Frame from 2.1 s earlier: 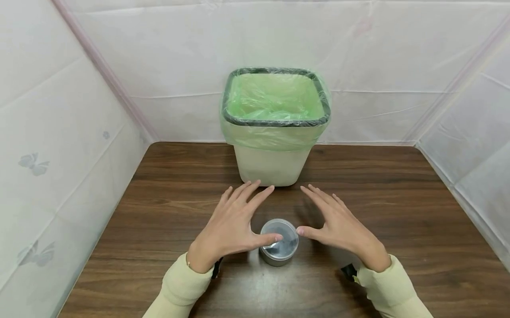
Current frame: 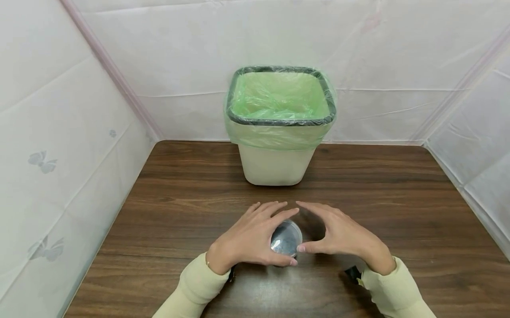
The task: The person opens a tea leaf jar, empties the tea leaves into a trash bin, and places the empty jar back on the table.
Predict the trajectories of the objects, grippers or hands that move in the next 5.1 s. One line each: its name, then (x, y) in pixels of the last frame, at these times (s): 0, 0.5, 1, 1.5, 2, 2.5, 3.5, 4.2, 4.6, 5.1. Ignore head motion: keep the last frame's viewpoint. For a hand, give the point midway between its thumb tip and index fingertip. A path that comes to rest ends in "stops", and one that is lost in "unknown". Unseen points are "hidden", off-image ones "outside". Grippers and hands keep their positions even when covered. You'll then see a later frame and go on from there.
clear plastic jar of tea leaves: (285, 246) (285, 246) (285, 246) (290, 247) (292, 243) (297, 240) (297, 237) (298, 233) (298, 234) (300, 238)
round clear jar lid: (285, 238) (285, 238) (285, 238) (287, 241) (286, 235) (285, 231) (286, 227) (286, 224) (286, 225) (290, 230)
left hand: (291, 236) (292, 241) (294, 246) (291, 244) (291, 239) (292, 234) (291, 229) (293, 225) (295, 226) (298, 231)
right hand: (291, 225) (289, 230) (286, 235) (283, 238) (283, 241) (281, 239) (276, 239) (280, 237) (278, 233) (280, 239)

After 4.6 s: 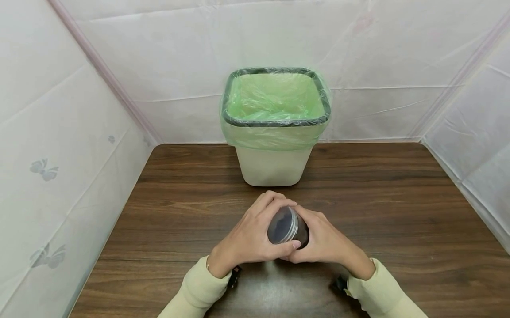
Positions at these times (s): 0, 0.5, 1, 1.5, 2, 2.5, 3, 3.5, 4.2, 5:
clear plastic jar of tea leaves: (294, 233) (296, 238) (296, 247) (298, 251) (297, 251) (296, 249) (295, 244) (295, 238) stops
round clear jar lid: (282, 225) (284, 230) (283, 241) (283, 245) (282, 244) (281, 243) (281, 239) (281, 231) stops
left hand: (293, 226) (295, 230) (294, 249) (294, 249) (294, 246) (292, 245) (293, 237) (290, 224) (289, 215) (289, 220)
right hand: (277, 234) (279, 239) (279, 252) (281, 258) (280, 259) (280, 257) (277, 249) (276, 238) (276, 228) (274, 236)

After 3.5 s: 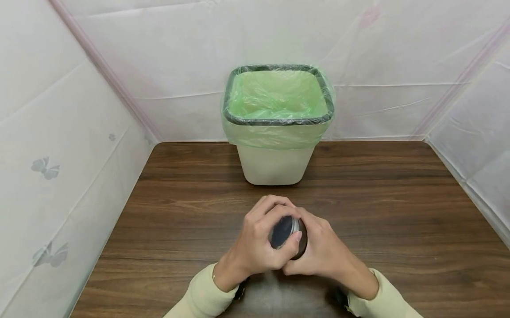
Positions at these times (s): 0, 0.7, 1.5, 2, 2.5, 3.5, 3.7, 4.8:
clear plastic jar of tea leaves: (296, 238) (295, 234) (296, 235) (297, 245) (300, 256) (301, 247) (300, 244) (298, 235)
round clear jar lid: (283, 231) (282, 225) (283, 228) (284, 241) (288, 253) (287, 244) (287, 240) (286, 230)
left hand: (292, 224) (291, 215) (291, 220) (296, 244) (304, 264) (299, 240) (298, 235) (296, 221)
right hand: (277, 238) (278, 228) (276, 236) (278, 252) (282, 259) (280, 252) (279, 244) (280, 231)

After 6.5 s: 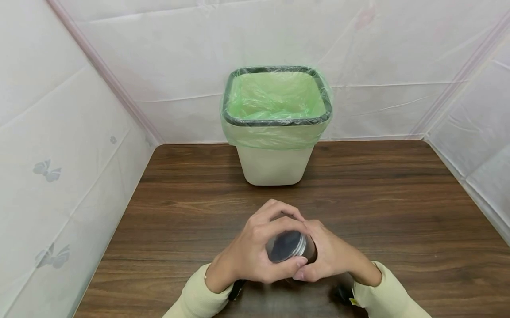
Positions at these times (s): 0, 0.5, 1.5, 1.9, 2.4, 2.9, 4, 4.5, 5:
clear plastic jar of tea leaves: (300, 248) (298, 239) (296, 234) (294, 234) (294, 233) (296, 227) (300, 219) (304, 214) (307, 211)
round clear jar lid: (286, 245) (285, 235) (282, 227) (277, 223) (271, 217) (268, 212) (267, 210) (266, 210) (267, 217)
left hand: (301, 247) (300, 234) (295, 222) (289, 215) (283, 209) (279, 205) (275, 206) (273, 209) (274, 221)
right hand: (281, 259) (275, 241) (275, 234) (273, 236) (274, 233) (279, 228) (285, 221) (290, 216) (294, 214)

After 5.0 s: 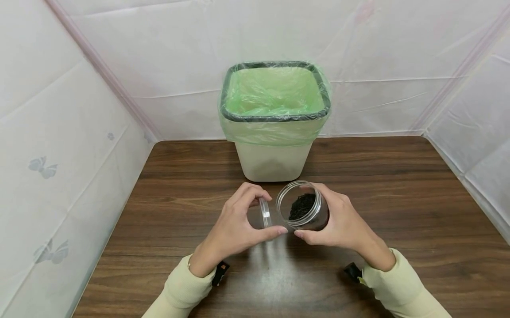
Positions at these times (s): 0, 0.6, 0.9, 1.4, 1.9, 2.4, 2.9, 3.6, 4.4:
clear plastic jar of tea leaves: (305, 208) (307, 206) (307, 206) (308, 205) (309, 205) (312, 203) stops
round clear jar lid: (265, 213) (264, 219) (264, 221) (264, 226) (263, 229) (263, 232) (264, 236) (265, 243) (264, 247)
left hand: (272, 217) (271, 225) (270, 229) (269, 234) (268, 238) (266, 243) (265, 246) (269, 244) (265, 251)

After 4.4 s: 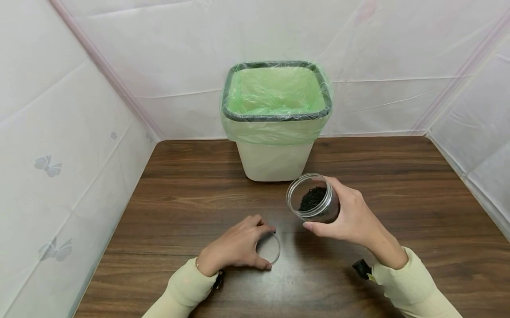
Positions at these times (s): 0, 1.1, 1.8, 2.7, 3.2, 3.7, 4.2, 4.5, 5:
clear plastic jar of tea leaves: (315, 200) (316, 195) (318, 194) (319, 192) (320, 190) (321, 186) (325, 183) (327, 181) (333, 174)
left hand: (266, 250) (267, 237) (265, 228) (262, 217) (258, 211) (254, 202) (252, 195) (250, 193) (244, 188)
right hand: (303, 203) (306, 196) (310, 195) (312, 193) (313, 192) (314, 187) (317, 185) (319, 183) (324, 176)

